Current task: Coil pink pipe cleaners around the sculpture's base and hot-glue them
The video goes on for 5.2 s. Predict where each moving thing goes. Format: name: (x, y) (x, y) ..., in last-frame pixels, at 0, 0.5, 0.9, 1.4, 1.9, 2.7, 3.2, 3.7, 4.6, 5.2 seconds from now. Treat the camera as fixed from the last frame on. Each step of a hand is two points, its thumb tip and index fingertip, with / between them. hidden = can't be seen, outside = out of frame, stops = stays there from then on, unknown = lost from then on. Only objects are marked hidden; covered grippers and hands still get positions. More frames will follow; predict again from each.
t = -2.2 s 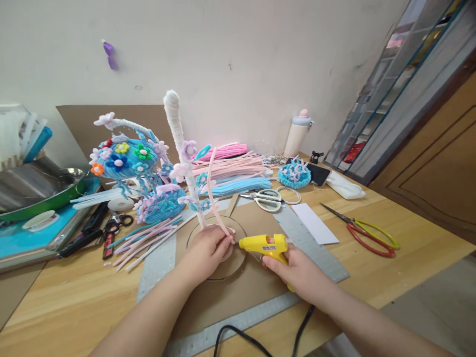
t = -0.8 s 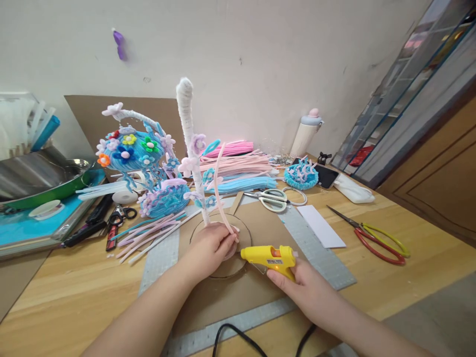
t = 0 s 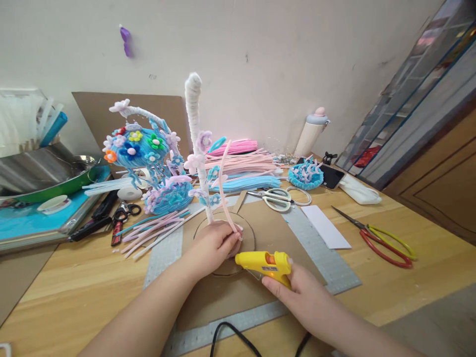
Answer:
yellow hot glue gun: (269, 265) (261, 267) (256, 274) (261, 292) (281, 268) (292, 227) stops
white flowered stem sculpture on round cardboard base: (204, 183) (204, 184) (204, 184) (203, 184) (203, 183) (204, 184) (205, 186) (216, 182) stops
long pink pipe cleaner: (222, 190) (221, 191) (221, 190) (221, 191) (221, 191) (223, 289) (209, 281) (182, 256) (182, 256) (195, 288)
left hand: (239, 234)/(245, 238) (237, 234)/(244, 237) (235, 232)/(243, 232) (234, 231)/(243, 233) (234, 230)/(244, 236) (229, 240)/(244, 236) (216, 258)/(241, 240) (201, 278)/(206, 230) (162, 251)/(165, 222) (216, 273)/(221, 282)
right hand: (263, 275)/(253, 260) (255, 279)/(246, 263) (256, 288)/(254, 285) (280, 302)/(259, 295) (281, 275)/(281, 277) (271, 242)/(251, 237) (255, 245)/(236, 223) (252, 257)/(239, 231) (251, 260)/(238, 233) (243, 247)/(232, 235)

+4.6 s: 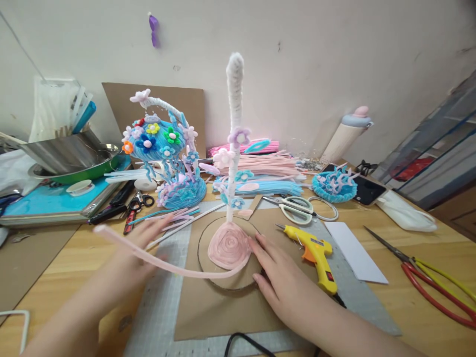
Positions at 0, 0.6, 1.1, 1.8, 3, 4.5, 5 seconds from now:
long pink pipe cleaner: (175, 270) (196, 296) (199, 296) (197, 292) (199, 291) (196, 252) (198, 254)
left hand: (167, 249)/(174, 219) (220, 285)/(225, 296) (220, 289)/(224, 296) (215, 284)/(221, 294) (214, 284)/(220, 296) (209, 260)/(207, 263) (209, 260)/(208, 262)
right hand: (260, 275)/(249, 242) (252, 260)/(241, 244) (247, 257)/(241, 244) (250, 267)/(237, 267) (246, 288)/(229, 274) (242, 289)/(225, 275) (243, 288)/(224, 277)

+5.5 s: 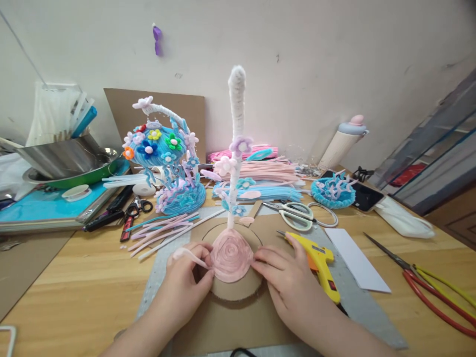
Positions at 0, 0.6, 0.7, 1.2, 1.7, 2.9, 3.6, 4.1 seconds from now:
right hand: (271, 273)/(246, 266) (265, 281)/(244, 275) (262, 285)/(244, 277) (262, 286)/(238, 282) (270, 251)/(273, 274) (254, 314)/(232, 307) (244, 299)/(236, 267) (257, 290)/(237, 263)

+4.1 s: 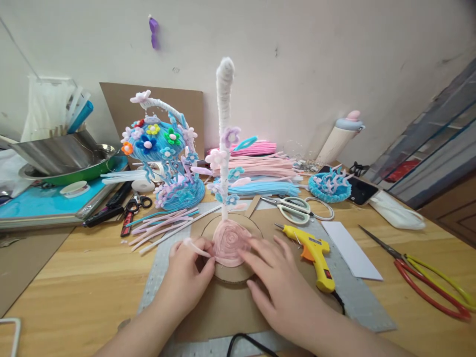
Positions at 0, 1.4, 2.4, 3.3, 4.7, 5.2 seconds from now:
right hand: (256, 279)/(237, 255) (258, 271)/(248, 277) (266, 250)/(264, 262) (274, 243)/(275, 250) (270, 269)/(251, 260) (262, 279)/(241, 273)

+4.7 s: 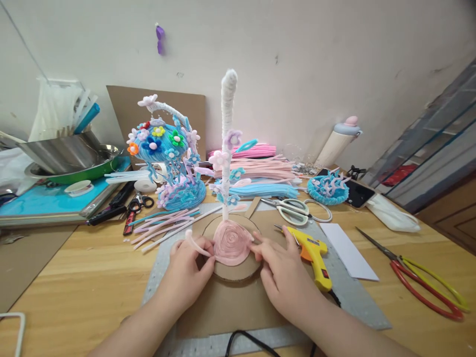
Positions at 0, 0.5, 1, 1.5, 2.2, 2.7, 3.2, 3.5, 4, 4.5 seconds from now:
white flowered stem sculpture on round cardboard base: (225, 183) (225, 183) (225, 184) (225, 184) (225, 183) (226, 183) (225, 184) (225, 184) (225, 187) (213, 189)
long pink pipe cleaner: (202, 251) (202, 252) (202, 252) (202, 252) (201, 251) (202, 251) (200, 252) (195, 253) (205, 266) (216, 284)
left hand: (212, 257)/(213, 260) (212, 258)/(214, 263) (213, 257)/(215, 262) (211, 257)/(214, 261) (213, 258)/(214, 262) (212, 257)/(214, 262) (214, 258)/(215, 261) (214, 260)/(215, 263) (217, 269)/(221, 274) (223, 274)/(230, 277)
right hand: (269, 267)/(251, 258) (261, 277)/(241, 270) (255, 290)/(232, 285) (256, 296)/(229, 292) (268, 258)/(248, 242) (233, 271)/(227, 239) (227, 287)/(227, 239) (237, 282)/(231, 241) (250, 288)/(259, 234) (257, 276)/(251, 220)

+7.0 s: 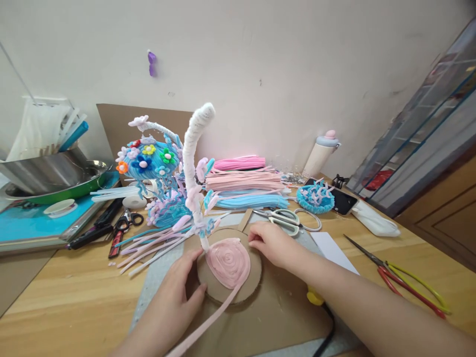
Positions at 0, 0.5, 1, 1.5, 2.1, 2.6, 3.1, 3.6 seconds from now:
white flowered stem sculpture on round cardboard base: (195, 205) (200, 211) (197, 209) (197, 208) (191, 215) (190, 215) (186, 215) (185, 218)
long pink pipe cleaner: (216, 315) (216, 315) (216, 315) (216, 315) (245, 320) (242, 323) (238, 320) (241, 326)
left hand: (200, 283)/(203, 251) (199, 283)/(204, 252) (199, 284)/(204, 252) (201, 281)/(201, 251) (196, 272)/(194, 257) (195, 275)/(194, 254) (195, 275)/(195, 256) (194, 279)/(205, 271)
right hand: (255, 244)/(248, 246) (249, 250)/(248, 256) (251, 229)/(257, 240) (265, 282)/(270, 293) (239, 258)/(234, 261) (269, 226)/(270, 239) (253, 270)/(233, 273) (253, 277)/(241, 287)

